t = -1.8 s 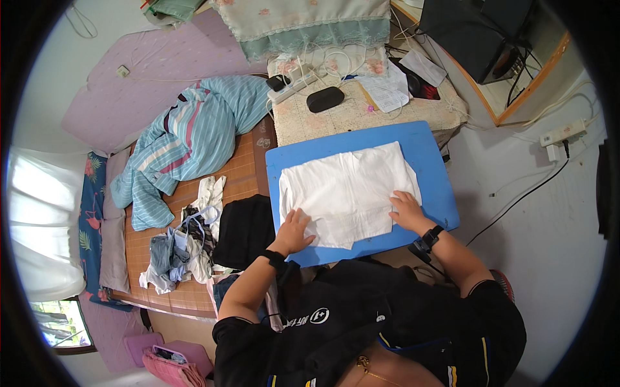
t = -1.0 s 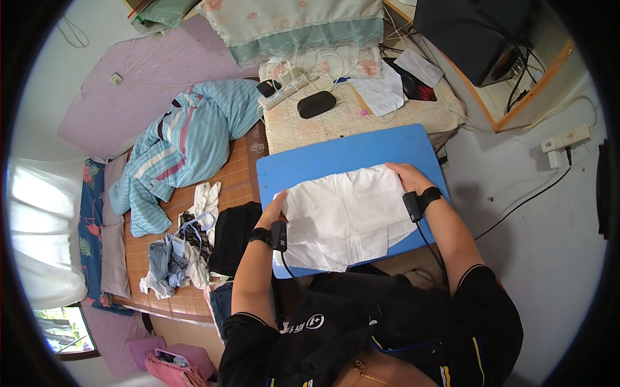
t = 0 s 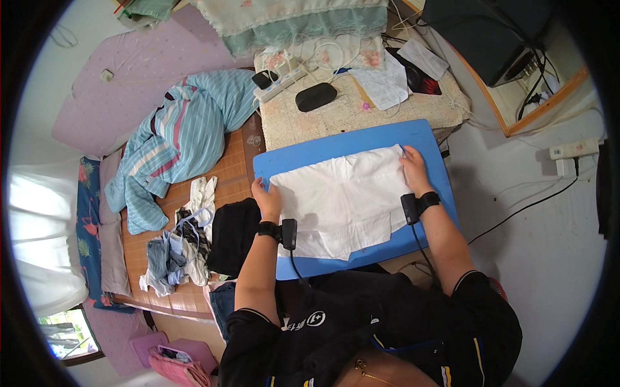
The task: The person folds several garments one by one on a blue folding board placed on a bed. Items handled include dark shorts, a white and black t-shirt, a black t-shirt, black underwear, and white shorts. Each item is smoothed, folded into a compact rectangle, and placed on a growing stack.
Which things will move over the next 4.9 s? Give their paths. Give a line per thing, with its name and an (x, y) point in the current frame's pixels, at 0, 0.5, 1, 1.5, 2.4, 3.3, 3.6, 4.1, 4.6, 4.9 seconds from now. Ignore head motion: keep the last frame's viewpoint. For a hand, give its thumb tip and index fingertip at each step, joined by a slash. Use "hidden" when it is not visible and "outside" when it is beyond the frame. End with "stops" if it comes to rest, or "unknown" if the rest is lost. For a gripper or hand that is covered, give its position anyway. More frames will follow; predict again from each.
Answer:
left hand: (273, 186)/(262, 178) (351, 213)/(344, 181) (349, 218)/(340, 185) (349, 219)/(340, 184) (273, 189)/(264, 180) (272, 177)/(270, 177) (267, 177)/(263, 180) (266, 185)/(264, 178) (282, 178)/(278, 176) (358, 216)/(349, 178)
right hand: (401, 158)/(403, 149) (407, 174)/(412, 160) (402, 147)/(405, 151) (404, 152)/(402, 143) (379, 176)/(383, 153) (346, 213)/(347, 193) (347, 213)/(348, 193) (347, 212)/(347, 194) (355, 201)/(361, 181) (406, 182)/(425, 168)

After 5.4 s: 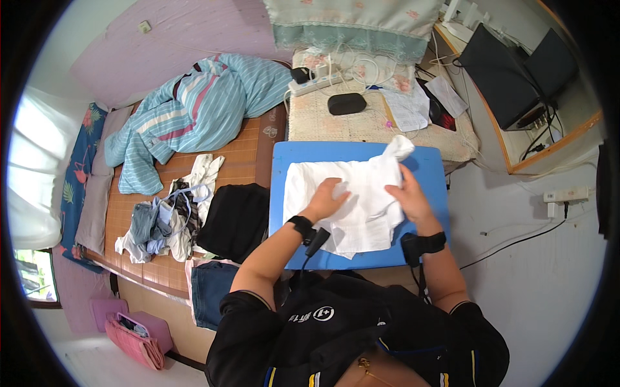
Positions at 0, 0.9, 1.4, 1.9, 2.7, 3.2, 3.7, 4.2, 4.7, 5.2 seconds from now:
white shorts: (354, 203) (318, 203) (320, 207) (320, 210) (322, 217) (324, 225) (297, 235) (227, 222) stops
left hand: (347, 195)/(339, 180) (283, 183)/(279, 183) (290, 173)/(288, 176) (285, 198)/(286, 193) (281, 214)/(271, 217) (273, 230)/(268, 239) (282, 256)/(284, 261) (231, 252)/(230, 249) (234, 257)/(222, 247) (226, 289)/(212, 285)
right hand: (386, 187)/(391, 163) (342, 216)/(350, 198) (346, 234)/(350, 221) (341, 180)/(349, 180) (355, 191)/(363, 186) (357, 214)/(366, 206) (317, 225)/(313, 215) (244, 200)/(244, 191) (250, 245)/(240, 227) (246, 251)/(235, 239)

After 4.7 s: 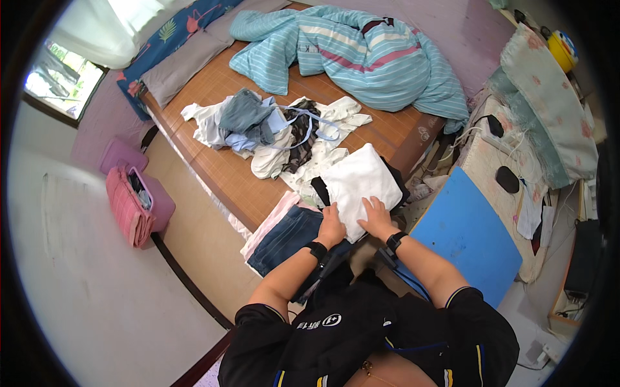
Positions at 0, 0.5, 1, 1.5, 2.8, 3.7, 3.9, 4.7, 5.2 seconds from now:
light blue denim shorts: (245, 113) (245, 113) (245, 113) (245, 113) (246, 114) (185, 144) (171, 161) (180, 291) (246, 368)
left hand: (341, 223)/(335, 205) (315, 249)/(302, 234) (308, 265)/(297, 254) (233, 260)/(234, 254) (174, 175)/(178, 176) (182, 156)/(189, 144) (178, 160)/(188, 156) (189, 289)/(197, 294) (256, 365)/(260, 366)
right hand: (360, 221)/(365, 199) (352, 224)/(350, 206) (330, 255)/(322, 238) (303, 250)/(311, 236) (240, 143)/(241, 139) (183, 142)/(185, 145) (171, 155)/(174, 155) (193, 305)/(200, 300) (302, 363)/(306, 361)

